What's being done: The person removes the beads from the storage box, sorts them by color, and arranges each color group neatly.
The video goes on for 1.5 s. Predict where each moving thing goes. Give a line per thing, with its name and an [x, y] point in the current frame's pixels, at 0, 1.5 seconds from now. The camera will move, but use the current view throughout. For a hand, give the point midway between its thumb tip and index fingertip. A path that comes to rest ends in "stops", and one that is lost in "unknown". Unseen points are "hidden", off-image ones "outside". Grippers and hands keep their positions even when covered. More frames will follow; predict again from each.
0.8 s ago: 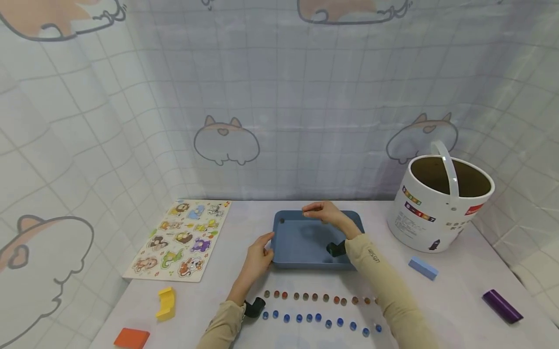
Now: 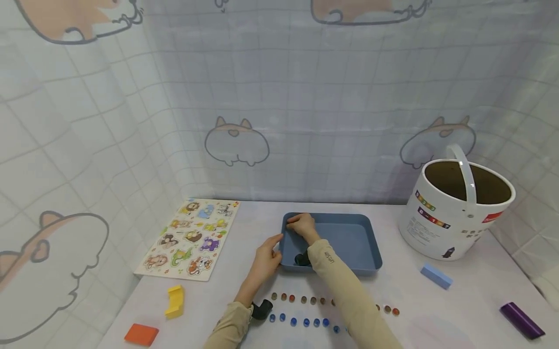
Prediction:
right hand: [280, 226] [391, 266]

